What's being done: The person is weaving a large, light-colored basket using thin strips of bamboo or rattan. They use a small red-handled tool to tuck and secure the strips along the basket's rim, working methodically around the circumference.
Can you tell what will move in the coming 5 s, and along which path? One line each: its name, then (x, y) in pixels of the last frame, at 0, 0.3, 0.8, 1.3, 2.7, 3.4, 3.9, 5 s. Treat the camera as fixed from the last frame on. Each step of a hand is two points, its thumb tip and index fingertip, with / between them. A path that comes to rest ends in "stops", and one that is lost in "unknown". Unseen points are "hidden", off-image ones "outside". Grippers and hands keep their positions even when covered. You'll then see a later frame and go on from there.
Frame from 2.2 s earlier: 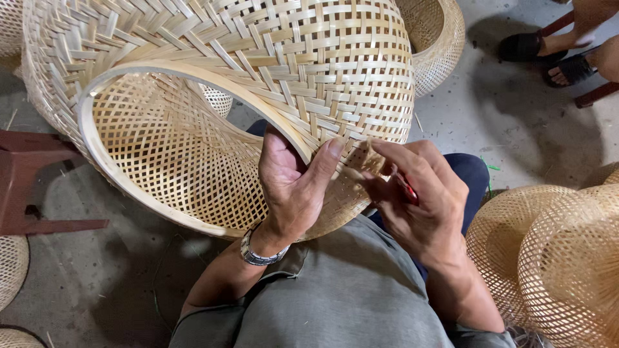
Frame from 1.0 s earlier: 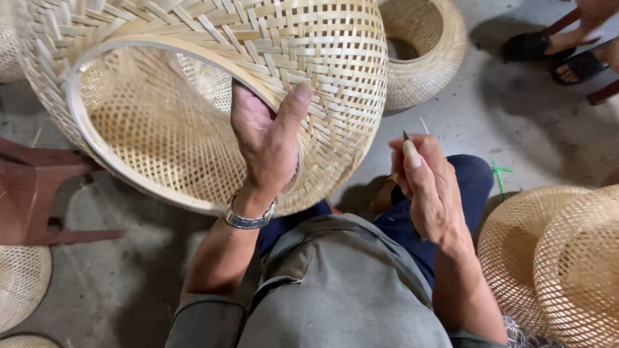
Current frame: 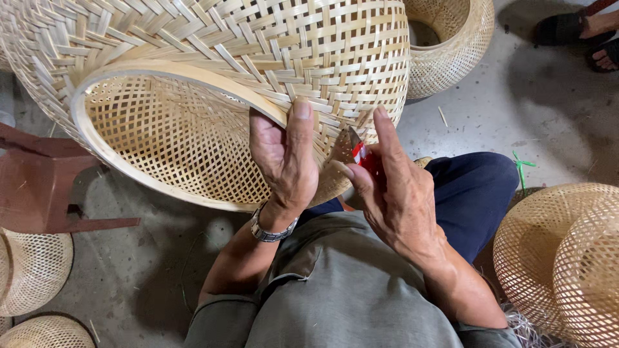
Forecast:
large woven bamboo basket: (213, 77) (215, 78) (215, 77) (215, 74) (217, 74) (220, 92) (224, 63) (230, 83)
small knife with red band: (360, 153) (363, 150) (380, 149) (361, 149) (373, 146) (439, 112) (396, 148) (375, 150)
left hand: (300, 111)/(293, 104) (306, 110)/(299, 101) (308, 108)/(304, 102) (313, 107)/(309, 98) (297, 95)/(299, 93) (255, 101)/(261, 65) (329, 61)/outside (341, 112)/(314, 73)
right hand: (347, 172)/(385, 111) (348, 165)/(384, 107) (360, 147)/(376, 105) (346, 160)/(373, 97) (360, 154)/(375, 97) (422, 100)/(433, 77) (396, 137)/(388, 135) (374, 164)/(382, 143)

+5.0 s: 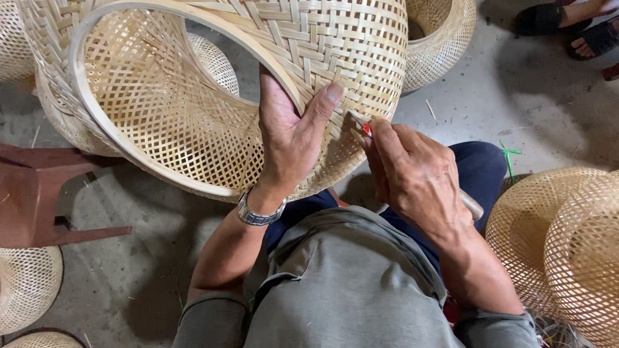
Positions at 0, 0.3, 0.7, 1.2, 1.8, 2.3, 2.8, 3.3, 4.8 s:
large woven bamboo basket: (222, 66) (221, 65) (217, 65) (219, 63) (218, 64) (213, 65) (242, 67) (260, 64) (209, 66)
small knife with red band: (368, 130) (369, 127) (365, 125) (369, 132) (367, 130) (367, 134) (423, 115) (408, 146) (385, 139)
left hand: (333, 91)/(304, 55) (337, 90)/(306, 59) (335, 89)/(306, 60) (340, 83)/(301, 43) (344, 86)/(308, 53) (336, 90)/(297, 53) (303, 13)/(312, 3) outside (280, 35)/(267, 3)
right hand: (367, 143)/(374, 122) (370, 144)/(375, 126) (365, 138)/(372, 116) (364, 144)/(373, 123) (366, 142)/(373, 127) (365, 147)/(371, 131) (389, 123)/(415, 68) (373, 133)/(386, 109) (368, 143)/(379, 106)

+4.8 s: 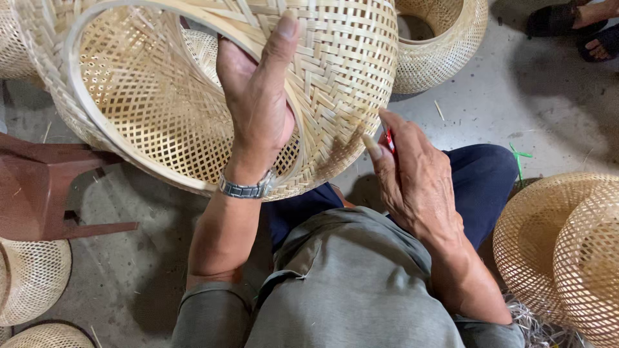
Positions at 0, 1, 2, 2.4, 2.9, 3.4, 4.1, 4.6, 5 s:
small knife with red band: (389, 141) (358, 131) (360, 124) (363, 125) (388, 153) (382, 143) (373, 135) (362, 128) (365, 129)
left hand: (284, 35)/(271, 2) (318, 88)/(300, 62) (333, 96)/(304, 68) (332, 98)/(305, 72) (331, 100)/(305, 75) (331, 106)/(306, 77) (319, 98)/(293, 69) (329, 106)/(304, 81) (329, 106)/(304, 82)
right hand: (371, 145)/(383, 107) (356, 145)/(362, 122) (359, 138)/(367, 116) (363, 138)/(370, 111) (358, 152)/(368, 115) (343, 141)/(355, 111) (370, 149)/(376, 121) (362, 140)/(371, 120) (363, 139)/(374, 121)

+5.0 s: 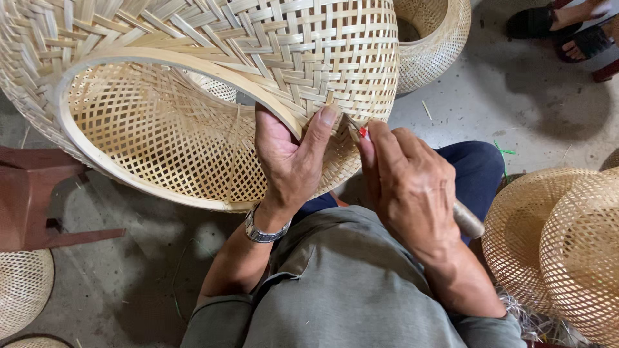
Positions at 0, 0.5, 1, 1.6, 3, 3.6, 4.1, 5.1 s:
large woven bamboo basket: (203, 75) (202, 73) (201, 74) (198, 74) (188, 77) stops
small knife with red band: (364, 133) (374, 138) (358, 137) (357, 138) (357, 136) (360, 134) (387, 164) (377, 149)
left hand: (328, 112)/(302, 88) (321, 114)/(301, 92) (329, 117)/(309, 99) (323, 118)/(303, 95) (321, 111)/(309, 90) (322, 111)/(308, 89) (311, 120)/(307, 109) (305, 109)/(295, 94)
right hand: (363, 144)/(372, 126) (367, 148)/(377, 120) (357, 150)/(368, 136) (357, 153)/(366, 141) (355, 147)/(369, 136) (358, 145)/(369, 138) (351, 162)/(360, 129) (369, 165)/(387, 121)

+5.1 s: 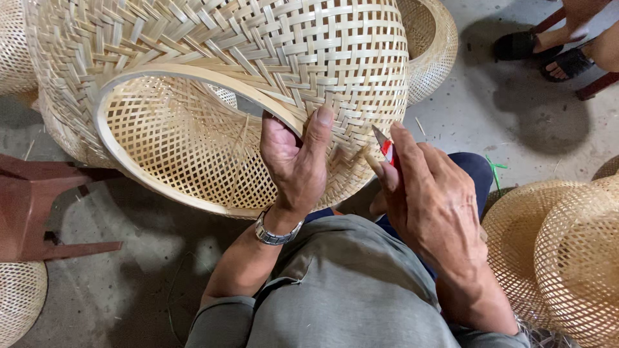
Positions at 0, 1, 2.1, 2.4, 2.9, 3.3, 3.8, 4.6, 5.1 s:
large woven bamboo basket: (221, 83) (224, 84) (229, 79) (216, 71) (214, 68) (206, 62) (199, 64) (206, 69) (208, 67)
small knife with red band: (388, 151) (370, 143) (391, 162) (376, 139) (365, 135) (369, 128) (388, 123) (354, 127) (353, 125)
left hand: (323, 114)/(313, 100) (330, 121)/(318, 105) (331, 114)/(306, 84) (323, 93)/(294, 59) (334, 100)/(308, 78) (340, 87)/(310, 64) (306, 87)/(288, 71) (318, 105)/(300, 83) (319, 104)/(306, 86)
right hand: (380, 165)/(397, 125) (368, 155)/(382, 150) (356, 162)/(365, 126) (374, 150)/(377, 107) (351, 148)/(374, 85) (355, 125)/(367, 85) (386, 137)/(395, 108) (360, 146)/(360, 114) (354, 146)/(361, 112)

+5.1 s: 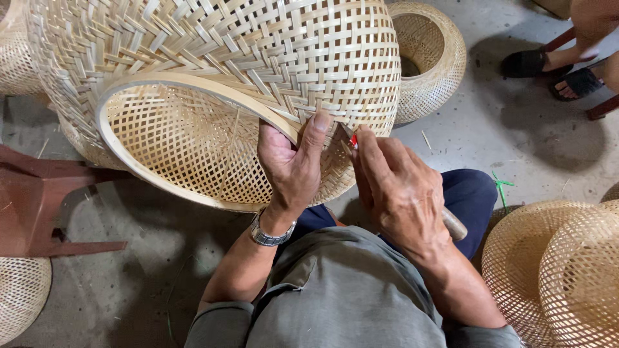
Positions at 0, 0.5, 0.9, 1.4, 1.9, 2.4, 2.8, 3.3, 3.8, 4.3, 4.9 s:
large woven bamboo basket: (215, 82) (215, 81) (218, 83) (219, 86) (218, 88) (231, 86) (216, 85) (224, 92) (245, 93) (240, 98) (245, 105)
small knife with red band: (354, 141) (343, 150) (356, 151) (356, 142) (372, 171) (345, 165) (415, 132) (406, 149) (403, 148) (402, 159) (402, 170)
left hand: (321, 120)/(309, 102) (319, 125)/(302, 107) (320, 118)/(291, 83) (323, 118)/(296, 88) (322, 122)/(296, 92) (302, 107)/(306, 110) (323, 100)/(310, 83) (254, 66)/(255, 106) (301, 45)/(293, 18) (333, 98)/(270, 55) (325, 109)/(270, 76)
right hand: (355, 161)/(362, 129) (344, 168)/(343, 121) (352, 165)/(360, 138) (360, 160)/(362, 143) (341, 171)/(357, 124) (344, 176)/(349, 125) (360, 149)/(424, 74) (352, 172)/(407, 94) (366, 150)/(404, 99) (361, 163)/(401, 106) (371, 174)/(399, 119)

